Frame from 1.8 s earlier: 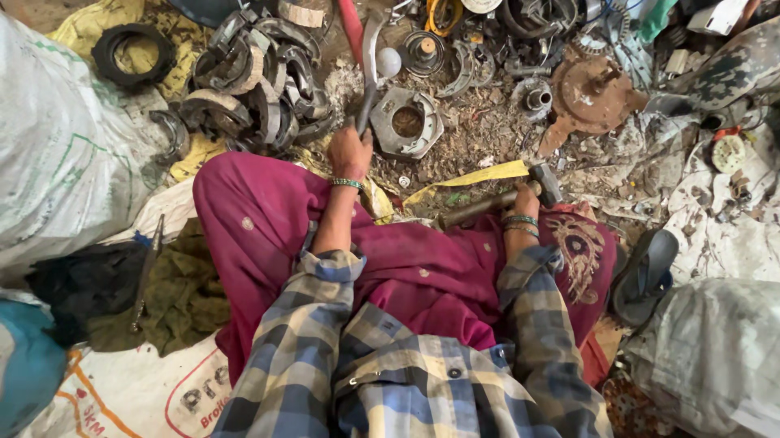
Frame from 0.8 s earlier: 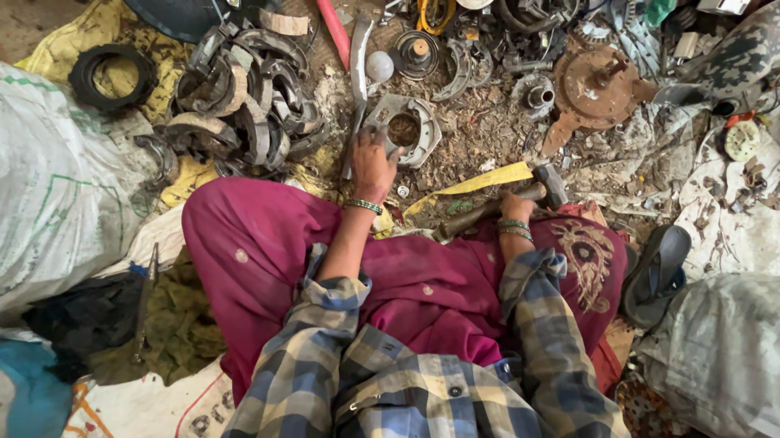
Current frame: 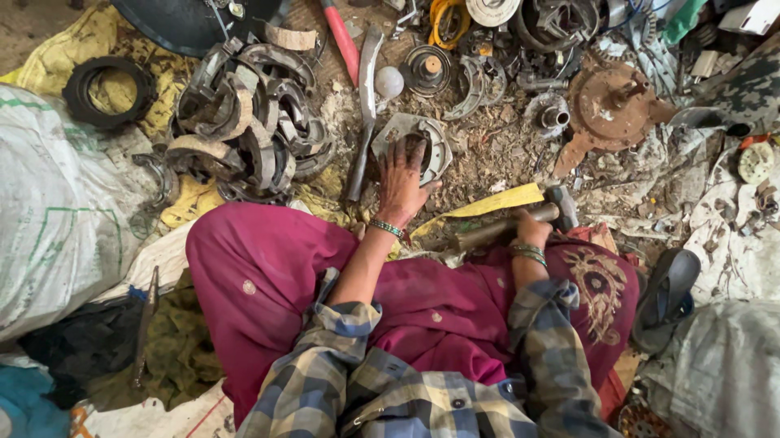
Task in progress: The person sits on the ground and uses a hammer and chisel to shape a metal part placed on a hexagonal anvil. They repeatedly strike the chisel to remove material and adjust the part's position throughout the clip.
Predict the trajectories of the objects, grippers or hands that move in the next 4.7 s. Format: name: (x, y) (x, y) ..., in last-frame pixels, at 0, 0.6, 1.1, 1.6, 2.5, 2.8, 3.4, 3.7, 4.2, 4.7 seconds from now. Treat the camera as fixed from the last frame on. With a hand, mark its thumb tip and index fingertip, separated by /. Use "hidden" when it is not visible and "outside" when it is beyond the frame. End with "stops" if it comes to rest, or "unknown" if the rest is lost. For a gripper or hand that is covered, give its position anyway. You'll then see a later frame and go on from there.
hammer with wooden handle: (522, 223) (525, 214) (538, 213) (537, 217) (489, 196) (456, 204) (483, 190) (499, 195) (470, 195) (565, 187)
left hand: (440, 185)/(421, 139) (437, 188)/(422, 149) (436, 191)/(422, 141) (435, 191)/(422, 152) (422, 188)/(417, 173) (404, 189)/(406, 189) (419, 191)/(412, 189) (417, 183)/(416, 183) (414, 182)/(413, 186) (418, 188)/(418, 184)
right hand: (520, 209)/(529, 214) (530, 203)/(526, 202) (551, 203)/(542, 201) (549, 203)/(540, 203) (468, 215)/(491, 188) (444, 215)/(465, 185) (464, 199)/(479, 188) (482, 209)/(506, 186) (457, 201)/(481, 180) (519, 196)/(571, 183)

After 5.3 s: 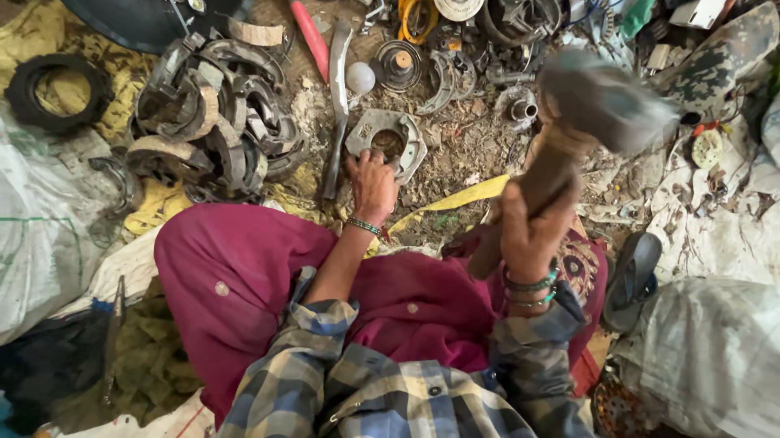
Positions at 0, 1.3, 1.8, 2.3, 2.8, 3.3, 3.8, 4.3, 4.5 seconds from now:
hammer with wooden handle: (547, 173) (490, 194) (450, 212) (582, 201) (492, 203) (450, 205) (582, 198) (485, 210) (572, 197)
left hand: (399, 181)/(394, 172) (403, 175)/(395, 155) (402, 181)/(394, 175) (400, 182)/(401, 166) (406, 176)/(400, 159) (402, 181)/(397, 174) (407, 160)/(405, 156) (387, 175)/(391, 172) (392, 171)/(404, 159)
right hand: (510, 191)/(550, 166) (473, 211)/(492, 185) (439, 218)/(456, 196) (535, 226)/(578, 203) (479, 219)/(495, 197) (439, 212)/(458, 191) (540, 221)/(582, 201) (477, 223)/(492, 203) (537, 224)/(569, 197)

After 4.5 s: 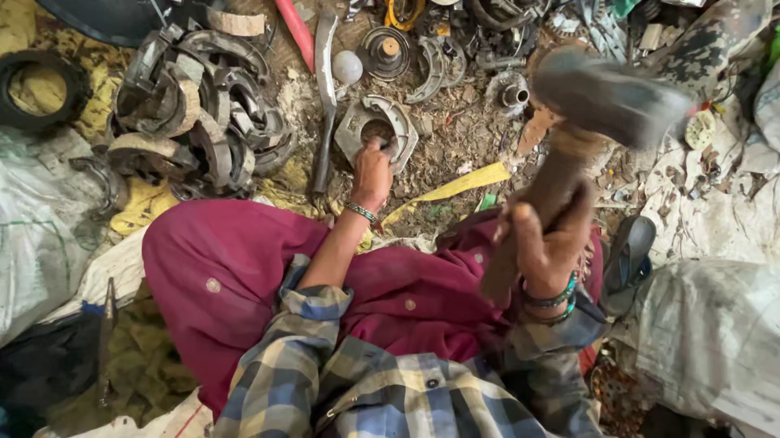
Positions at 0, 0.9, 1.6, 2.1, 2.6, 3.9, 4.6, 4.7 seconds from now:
hammer with wooden handle: (558, 176) (541, 187) (573, 185) (511, 192) (452, 209) (458, 199) stops
curved metal brake shoe: (399, 123) (402, 125) (403, 124) (404, 120) (392, 118) (392, 117) (383, 115) (385, 123)
left hand: (382, 161)/(394, 148) (394, 164)/(397, 157) (398, 164)/(400, 153) (393, 165)/(393, 162) (394, 156)/(390, 144) (394, 148)/(392, 131) (391, 110)/(381, 101) (392, 119)/(382, 112)
right hand: (524, 206)/(555, 178) (499, 193)/(513, 183) (519, 203)/(554, 183) (488, 208)/(504, 192) (438, 203)/(454, 188) (454, 188)/(451, 190) stops

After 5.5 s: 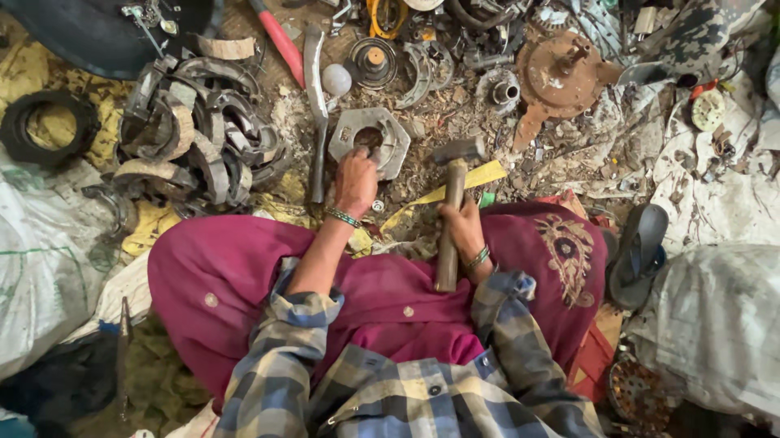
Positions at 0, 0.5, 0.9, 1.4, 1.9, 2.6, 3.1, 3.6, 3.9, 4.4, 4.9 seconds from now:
hammer with wooden handle: (453, 204) (481, 175) (472, 176) (443, 179) (518, 166) (542, 162) (472, 171) (436, 200) (464, 185) (439, 192) (525, 178)
curved metal brake shoe: (389, 142) (397, 139) (395, 135) (398, 139) (400, 136) (397, 137) (399, 137) (387, 130) (395, 130) (388, 134) (402, 134)
left hand: (377, 167)/(376, 159) (380, 176)/(379, 174) (385, 173)/(381, 169) (379, 168)/(380, 171) (383, 175)/(382, 176) (386, 173)/(389, 162) (385, 174)/(384, 170) (388, 172)/(377, 170) (385, 167)/(387, 155) (380, 171)/(378, 170) (400, 173)/(396, 153)
right hand: (441, 204)/(446, 198) (452, 189)/(484, 166) (453, 197)/(479, 170) (431, 185)/(451, 167) (478, 178)/(510, 162) (491, 182)/(533, 164) (455, 186)/(478, 162) (427, 206)/(445, 183) (447, 202)/(471, 174) (426, 199)/(444, 177) (487, 190)/(525, 170)

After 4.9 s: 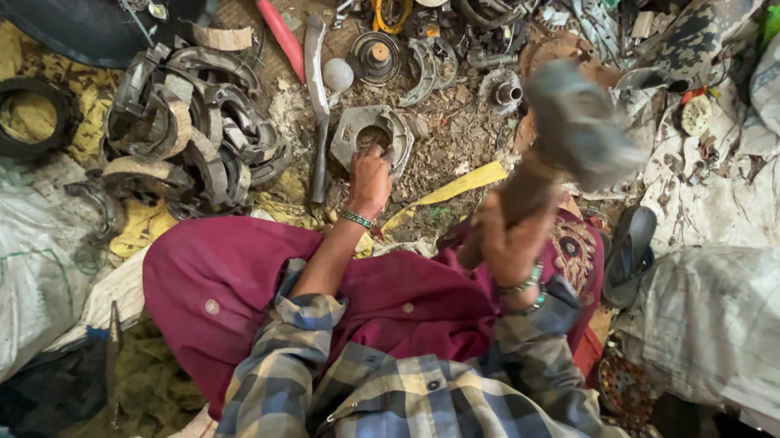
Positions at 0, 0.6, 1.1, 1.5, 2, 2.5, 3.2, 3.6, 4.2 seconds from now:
hammer with wooden handle: (531, 185) (521, 177) (451, 203) (541, 182) (451, 206) (432, 200) (429, 202) (505, 187) (468, 204)
curved metal brake shoe: (399, 133) (397, 129) (391, 133) (398, 124) (395, 131) (398, 125) (397, 128) (399, 127) (385, 124)
left hand: (396, 172)/(392, 153) (377, 163)/(390, 147) (382, 167)/(385, 151) (383, 166)/(388, 152) (382, 169)/(381, 169) (385, 168)/(386, 161) (380, 165)/(386, 162) (381, 166)/(388, 159) (374, 162)/(380, 154)
right hand: (494, 196)/(531, 176) (498, 197)/(520, 177) (441, 209)/(454, 194) (499, 210)/(529, 185) (440, 223)/(456, 202) (426, 212)/(447, 190) (424, 221)/(440, 203) (475, 213)/(504, 184) (462, 207)/(466, 205)

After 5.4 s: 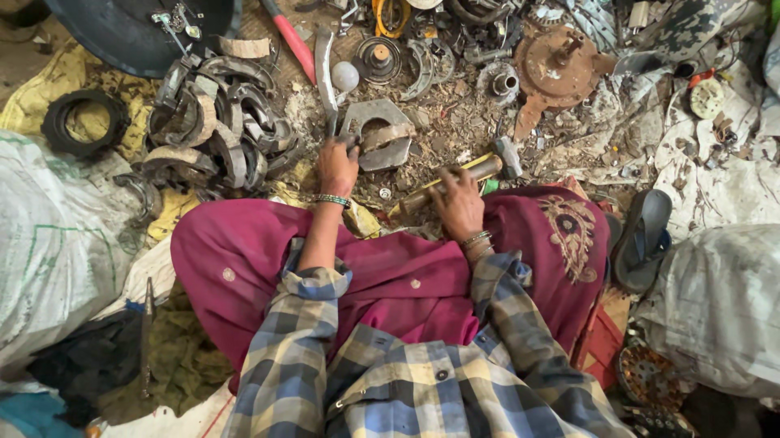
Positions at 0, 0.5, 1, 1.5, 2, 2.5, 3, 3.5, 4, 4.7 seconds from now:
curved steel blade with dark handle: (329, 109) (328, 110) (334, 108) (325, 91) (455, 155) (457, 142) (427, 134) (424, 146) (420, 160) (436, 103)
hammer with wooden handle: (463, 178) (473, 189) (484, 190) (486, 190) (477, 182) stops
curved metal brake shoe: (388, 135) (388, 135) (388, 135) (388, 135) (388, 135) (384, 137) (386, 132) (383, 115) stops
left hand: (356, 150)/(351, 142) (328, 154)/(316, 160) (335, 165)/(324, 166) (351, 143)/(342, 160) (426, 202)/(421, 227) (384, 167)/(375, 155) (373, 145)/(370, 125) (361, 127)/(359, 128) (363, 129)/(362, 118) (364, 121)/(363, 121)
right hand: (432, 191)/(440, 173) (433, 197)/(441, 200) (436, 201)/(444, 200) (424, 200)/(426, 196) (431, 190)/(420, 189) (428, 190)/(435, 189) (424, 192)/(429, 175) (422, 183)/(431, 165) (419, 187)/(424, 171) (429, 176)/(441, 162)

